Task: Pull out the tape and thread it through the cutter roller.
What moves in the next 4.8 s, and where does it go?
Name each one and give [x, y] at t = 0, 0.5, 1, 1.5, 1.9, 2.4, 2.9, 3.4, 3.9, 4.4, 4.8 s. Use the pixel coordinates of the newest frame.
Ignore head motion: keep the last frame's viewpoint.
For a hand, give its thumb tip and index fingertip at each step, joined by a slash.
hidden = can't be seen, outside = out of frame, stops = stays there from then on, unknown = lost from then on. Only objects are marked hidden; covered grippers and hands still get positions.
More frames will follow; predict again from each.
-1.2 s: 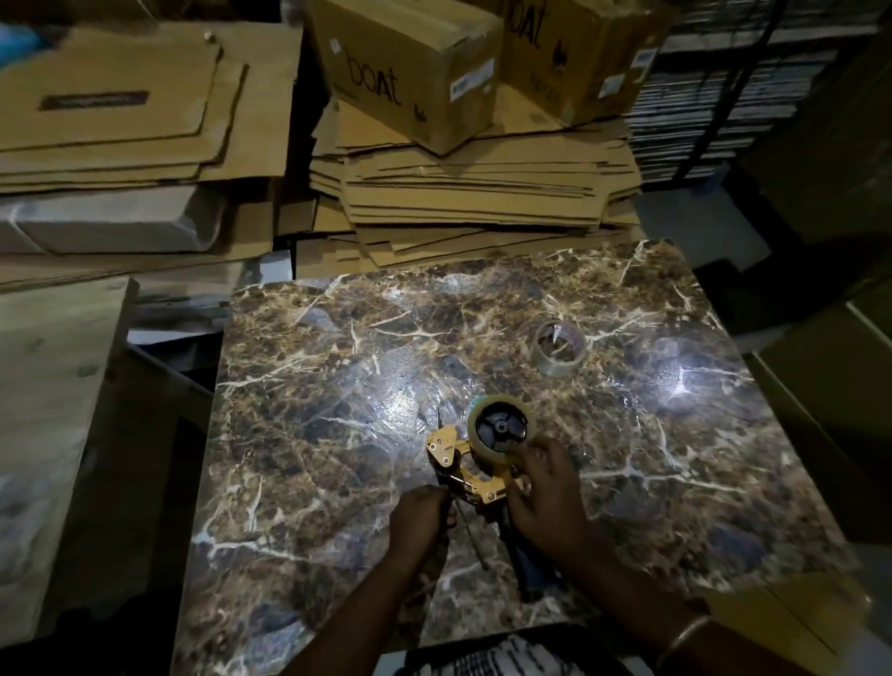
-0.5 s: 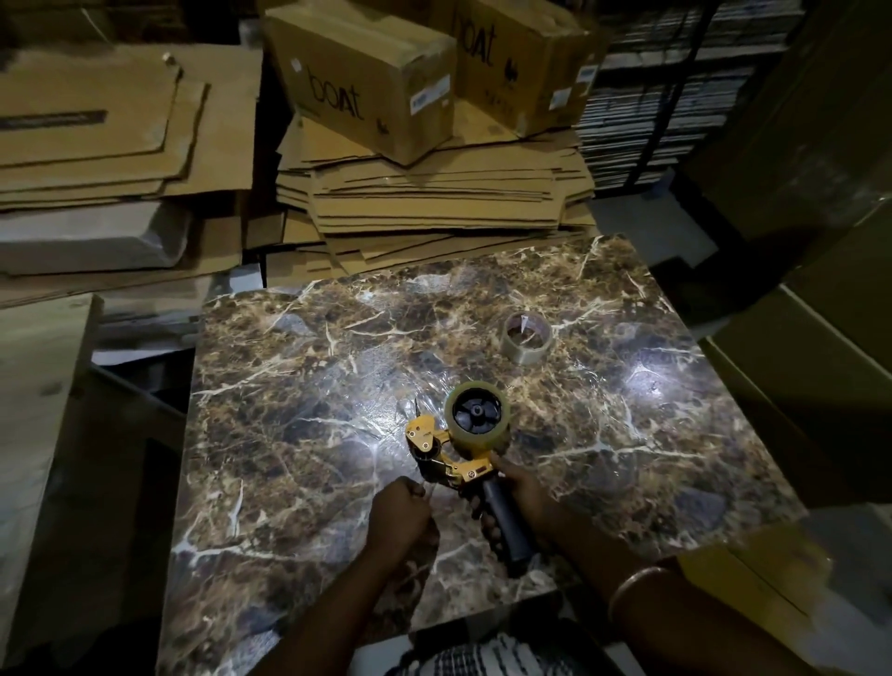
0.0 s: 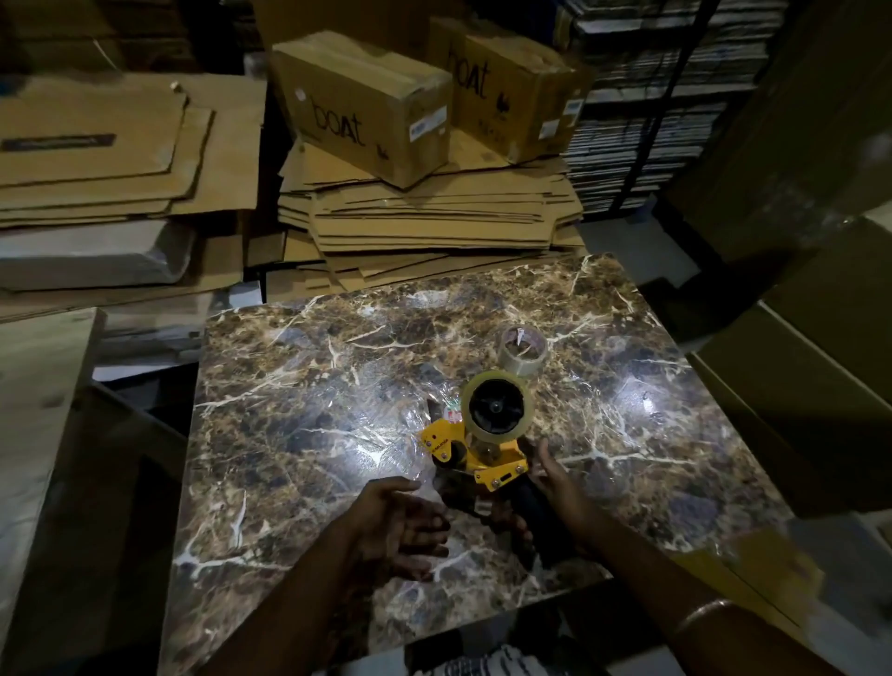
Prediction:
yellow and black tape dispenser with clear tape roll: [489, 449] [523, 439] [535, 436] [650, 412] [684, 399] [675, 391] [707, 414] [702, 417] [709, 430] [684, 416] [683, 414]
left hand: [422, 487]/[444, 517] [439, 479]/[443, 486] [455, 425]/[450, 433] [571, 390]/[561, 397] [622, 375]/[603, 386] [613, 369]/[595, 354] [621, 368]/[595, 351] [635, 404]/[638, 397] [647, 406]/[636, 391] [634, 408]/[626, 403] [630, 410]/[626, 398]
right hand: [542, 439]/[492, 483] [566, 436]/[530, 453] [548, 454]/[531, 477] [682, 406]/[647, 452] [725, 392]/[699, 440] [714, 385]/[696, 421] [730, 418]/[742, 474] [731, 422]/[734, 473] [741, 448]/[763, 489] [730, 432]/[727, 427] [726, 435]/[720, 425]

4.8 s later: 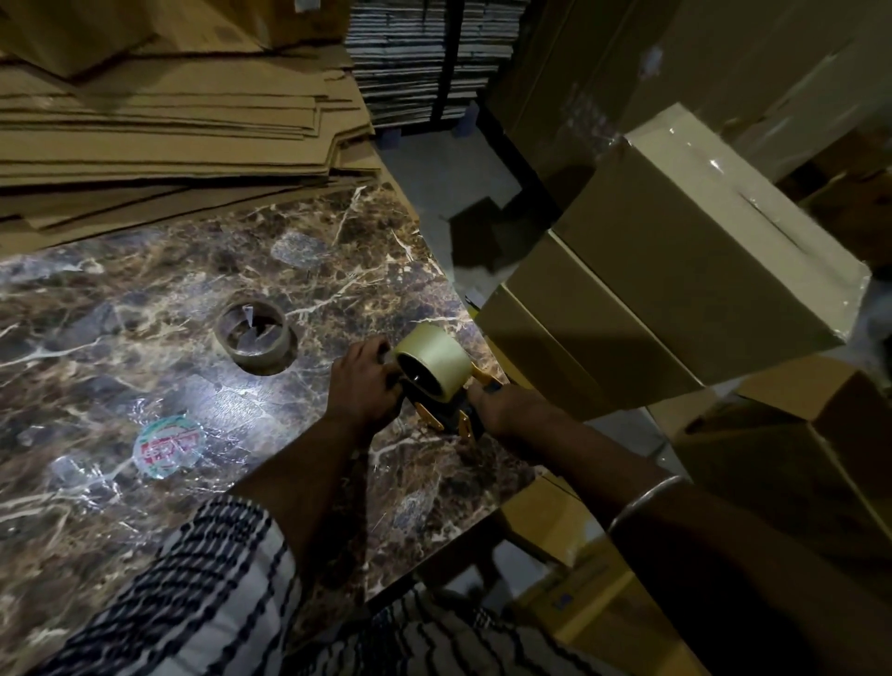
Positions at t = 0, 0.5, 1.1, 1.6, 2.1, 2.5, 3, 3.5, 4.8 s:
yellow and black tape dispenser with clear tape roll: [442, 392] [432, 381] [430, 381] [510, 405] [492, 386] [429, 382] [400, 395] [399, 399] [387, 391]
left hand: [400, 386]/[398, 370] [400, 382]/[395, 360] [399, 383]/[393, 360] [413, 378]/[411, 358] [410, 388]/[408, 359] [347, 409]/[341, 388] [320, 449]/[305, 416] [331, 457]/[309, 416] [315, 427]/[314, 432]
right hand: [481, 411]/[480, 396] [473, 392]/[476, 382] [471, 388]/[480, 387] [538, 411]/[546, 446] [511, 393]/[491, 447] [447, 387]/[437, 441] [420, 393]/[408, 443] [436, 392]/[426, 438] [372, 431]/[375, 391]

